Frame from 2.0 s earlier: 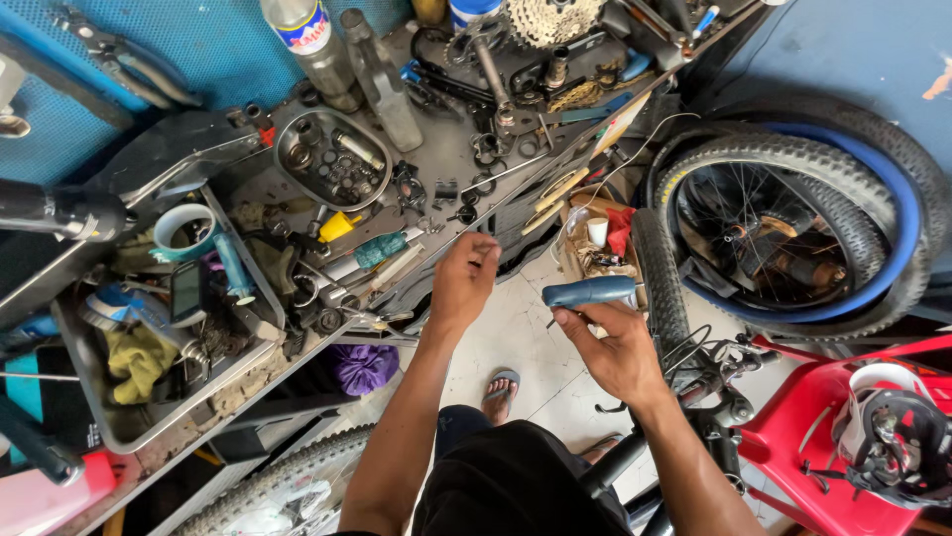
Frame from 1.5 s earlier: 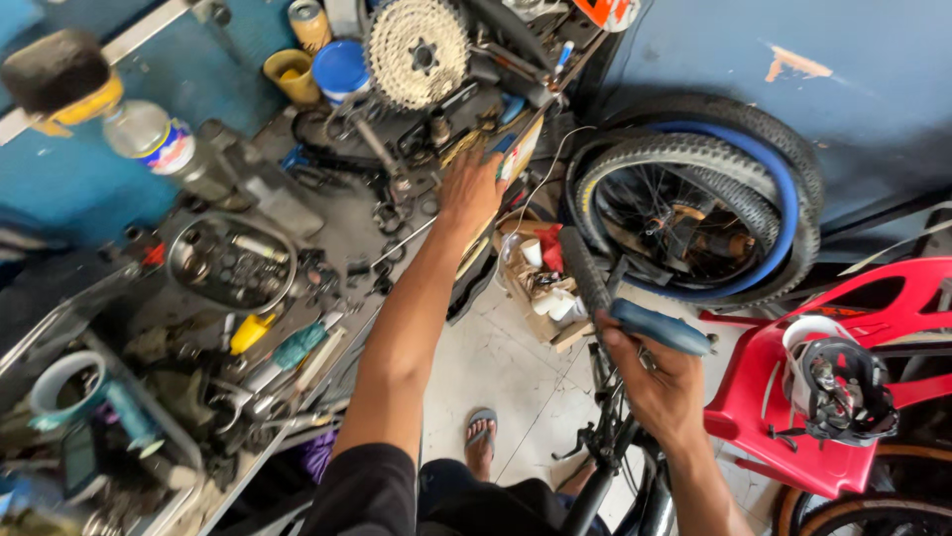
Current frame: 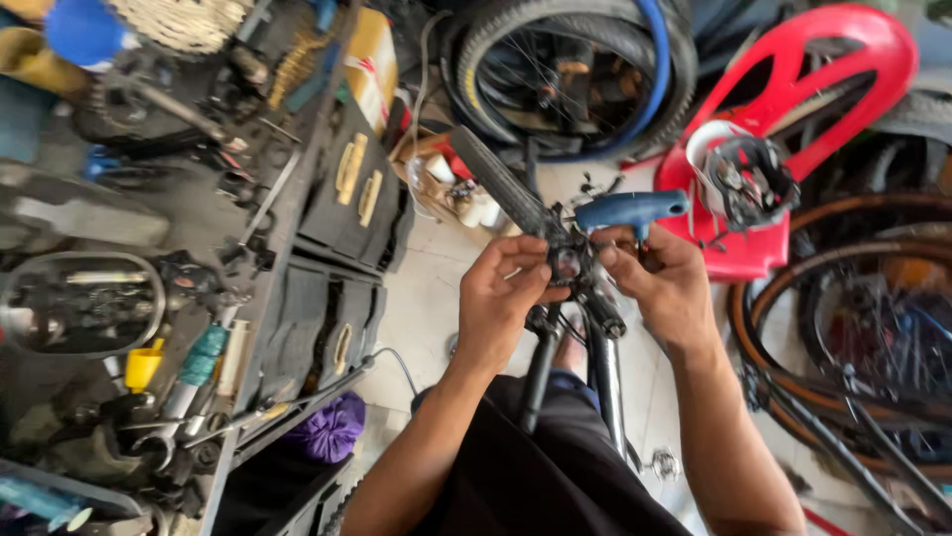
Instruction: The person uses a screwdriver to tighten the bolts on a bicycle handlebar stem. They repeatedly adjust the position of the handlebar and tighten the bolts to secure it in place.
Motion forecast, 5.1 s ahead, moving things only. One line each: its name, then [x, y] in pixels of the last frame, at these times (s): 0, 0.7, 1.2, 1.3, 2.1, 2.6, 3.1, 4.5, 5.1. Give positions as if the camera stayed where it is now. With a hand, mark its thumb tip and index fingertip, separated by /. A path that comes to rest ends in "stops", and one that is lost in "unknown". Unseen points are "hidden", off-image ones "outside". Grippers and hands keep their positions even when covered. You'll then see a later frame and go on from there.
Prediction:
blue T-handle hex wrench: [634, 211] [730, 247] [734, 266] [736, 266] [707, 283] [696, 320] [720, 318] [738, 245] [652, 234]
black handlebar with brake levers: [556, 298] [556, 298] [569, 265] [569, 265] [603, 265] [610, 290] [638, 292] [706, 238] [665, 268]
small black stem faceplate: [598, 253] [685, 282] [689, 287] [691, 287] [670, 301] [651, 331] [667, 331] [697, 262] [703, 253]
left hand: [544, 269]/[542, 245] [537, 265]/[531, 254] [580, 269]/[562, 266] [578, 267]/[563, 266] [558, 294]/[562, 276] [578, 317]/[580, 295] [634, 331]/[617, 295] [698, 268]/[661, 260] [669, 303]/[639, 266]
right hand: [611, 258]/[606, 245] [712, 275]/[711, 266] [711, 285]/[713, 278] [715, 286]/[716, 279] [687, 303]/[687, 291] [670, 338]/[672, 332] [690, 329]/[691, 326] [710, 270]/[717, 255] [654, 264]/[669, 242]

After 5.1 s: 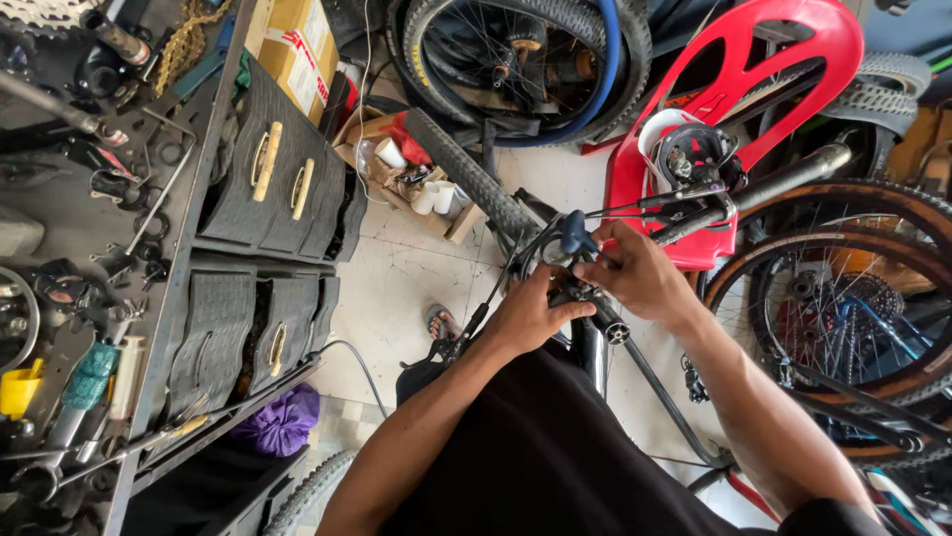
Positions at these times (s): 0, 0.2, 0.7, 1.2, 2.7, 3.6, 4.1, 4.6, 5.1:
blue T-handle hex wrench: [576, 237] [571, 236] [679, 204] [616, 300] hidden hidden hidden [647, 298] [786, 280]
black handlebar with brake levers: [583, 277] [573, 277] [574, 250] [599, 246] [601, 253] [578, 263] [596, 252] stops
black mountain bike: [593, 342] [593, 342] [593, 342] [589, 328] [581, 344] [554, 346] [580, 345] [593, 326] [593, 326]
small black stem faceplate: [631, 252] [632, 249] [636, 241] hidden hidden hidden hidden hidden [732, 293]
left hand: [593, 309]/[568, 267] [592, 308]/[560, 267] [588, 284]/[556, 244] [600, 281]/[577, 259] [597, 281]/[580, 253] [574, 290]/[568, 262] [595, 281]/[577, 245] [577, 277]/[582, 246] [571, 270]/[588, 247]
right hand: [578, 269]/[594, 244] [568, 264]/[588, 245] [658, 237]/[665, 229] [617, 311]/[612, 308] [552, 308]/[549, 299] [532, 316]/[537, 310] [539, 288]/[545, 282] [634, 300]/[637, 301] [753, 286]/[760, 284]

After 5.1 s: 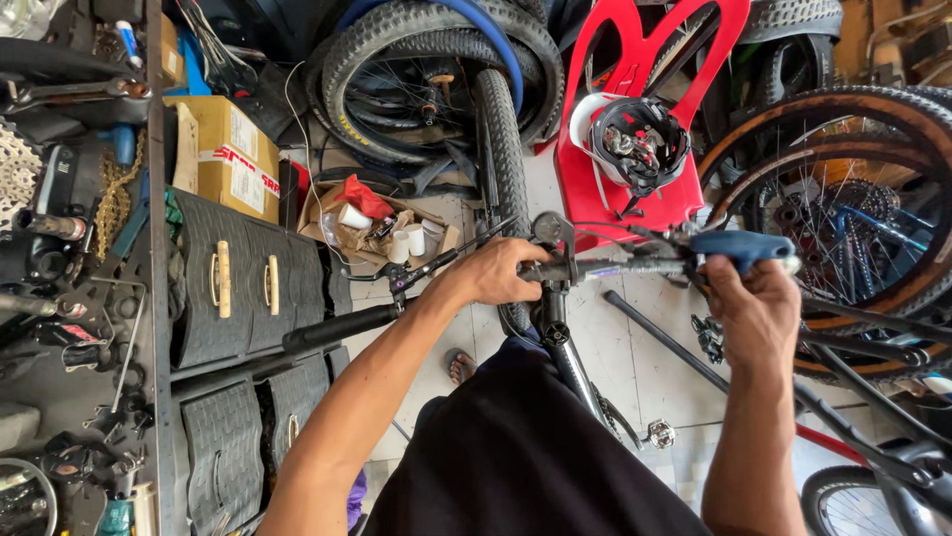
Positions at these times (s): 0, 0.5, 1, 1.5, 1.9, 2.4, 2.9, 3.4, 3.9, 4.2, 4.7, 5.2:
blue T-handle hex wrench: [742, 249] [591, 262] [592, 263] [647, 254] [597, 260] [597, 250] [634, 217] [615, 252] [610, 257] stops
small black stem faceplate: [695, 274] [645, 271] [600, 269] [559, 267] [555, 269] [554, 267] [559, 267] stops
left hand: [536, 292]/[548, 262] [536, 290]/[553, 260] [555, 270]/[557, 269] [553, 265]/[565, 263] [555, 257]/[556, 267] [552, 261]/[549, 281] [566, 264]/[549, 282] [556, 282]/[566, 271] [561, 277]/[566, 265] [559, 274]/[562, 263] [562, 261]/[558, 264] [572, 262]/[560, 270]
right hand: [712, 262]/[719, 257] [581, 272]/[579, 258] [580, 276]/[583, 264] [623, 259]/[616, 258] [580, 280]/[581, 262] [581, 262]/[581, 258] [613, 229]/[611, 226] [609, 289]/[631, 253] [606, 287]/[620, 251] [605, 287]/[618, 252] [603, 289]/[619, 256] [603, 289]/[620, 260]

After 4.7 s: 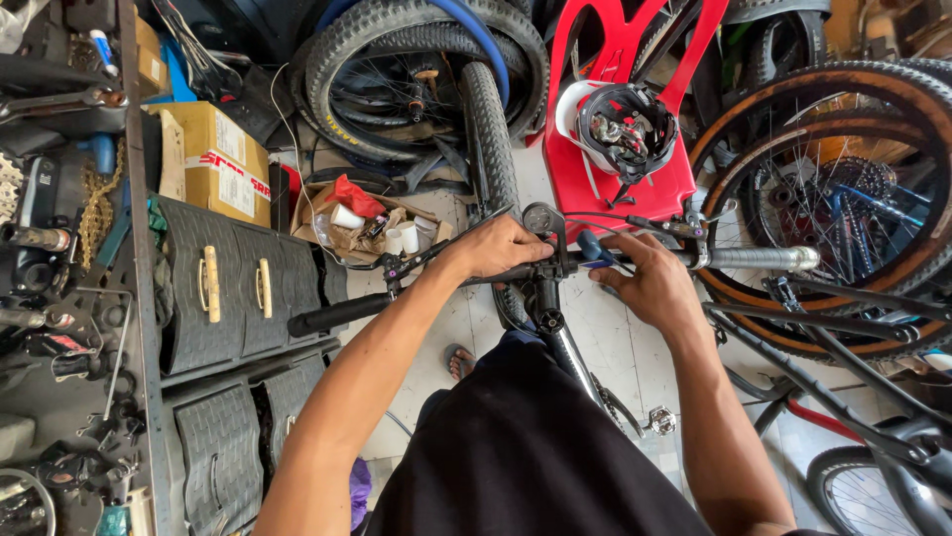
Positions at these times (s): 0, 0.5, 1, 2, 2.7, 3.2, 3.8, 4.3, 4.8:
blue T-handle hex wrench: [592, 247] [594, 250] [603, 251] [603, 266] [603, 266] [594, 261] [352, 166] [67, 423] [117, 495]
black handlebar with brake levers: [550, 265] [549, 267] [551, 270] [553, 276] [555, 276] [542, 277] [517, 250] [467, 259] [418, 267]
black mountain bike: [556, 333] [556, 333] [556, 333] [556, 333] [556, 333] [553, 342] [529, 349] [441, 240] [404, 240]
left hand: [548, 251]/[544, 254] [559, 252]/[548, 261] [535, 276]/[558, 257] [538, 276]/[560, 263] [544, 267]/[555, 262] [569, 311]/[546, 262] [562, 275]/[544, 249] [549, 274]/[533, 250] [512, 281]/[497, 258]
right hand: [589, 277]/[604, 243] [589, 277]/[605, 247] [588, 278]/[613, 253] [590, 287]/[611, 264] [590, 287]/[612, 264] [582, 284]/[605, 261] [361, 216]/[358, 194] [94, 429]/[95, 410] [141, 491]/[127, 477]

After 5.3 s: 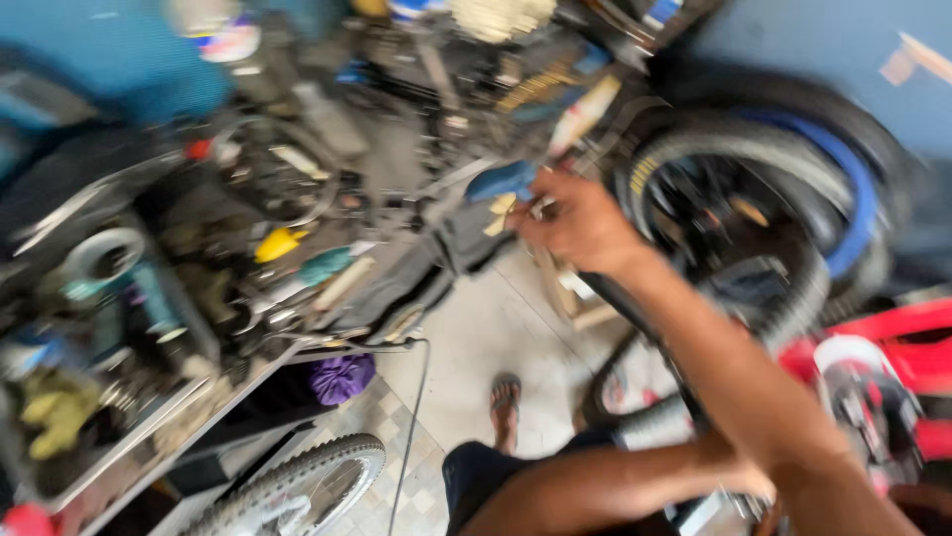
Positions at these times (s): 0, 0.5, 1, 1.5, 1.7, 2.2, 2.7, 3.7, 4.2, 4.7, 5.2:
blue T-handle hex wrench: [503, 183] [898, 442] [812, 431] [785, 434] [780, 429] [773, 425] [784, 423] [824, 353] [848, 362] [849, 352] [825, 342]
black handlebar with brake levers: [705, 391] [748, 446] [741, 443] stops
black mountain bike: [677, 424] [725, 499] [735, 505] stops
left hand: [737, 430]/[730, 399] [733, 439]/[762, 447] [747, 421]/[750, 426] [733, 427]/[744, 429] [735, 434]/[748, 435] [731, 431]/[751, 435] [736, 431]/[754, 433] [741, 435]/[746, 433] stops
right hand: [515, 225]/[522, 201] [846, 455]/[851, 440] [791, 448]/[802, 436] [784, 454]/[789, 444] [778, 452]/[793, 443] [776, 450]/[789, 435] [786, 460]/[798, 432] [809, 376]/[793, 372] [828, 388]/[852, 346] [868, 354]/[849, 337] [833, 341]/[811, 324]

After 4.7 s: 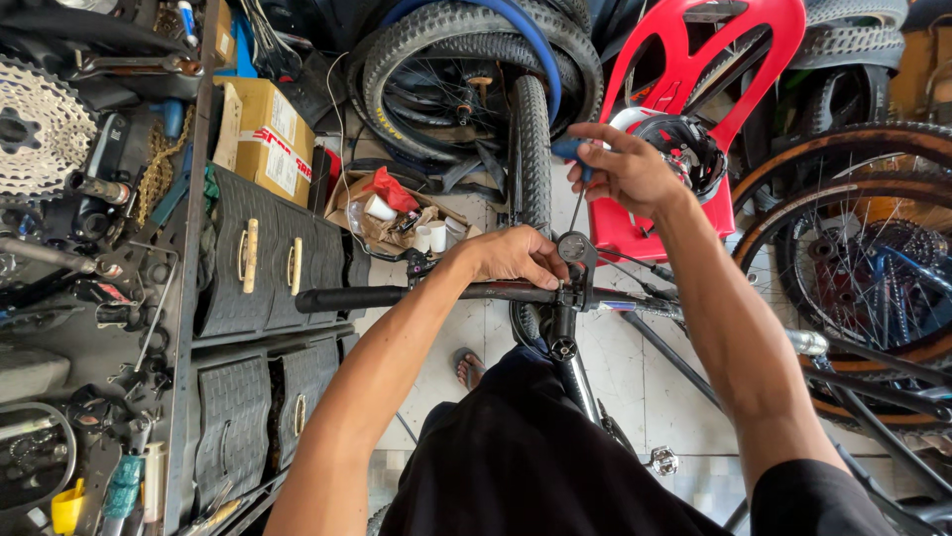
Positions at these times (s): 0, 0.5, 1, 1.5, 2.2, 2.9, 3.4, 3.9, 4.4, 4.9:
blue T-handle hex wrench: [577, 155] [561, 160] [551, 183] [558, 187] [558, 188] [570, 190] [568, 189] [558, 191] stops
left hand: [555, 289]/[564, 281] [553, 290]/[562, 282] [552, 290]/[561, 281] [562, 270]/[569, 271] [559, 285]/[561, 284] stops
right hand: [584, 148]/[572, 141] [560, 156]/[545, 152] [552, 180]/[532, 172] [563, 177]/[543, 170] [563, 170]/[538, 183] [564, 182]/[563, 174] [554, 180]/[543, 174] [575, 187]/[571, 192] [559, 186]/[548, 182] [575, 188]/[567, 195]

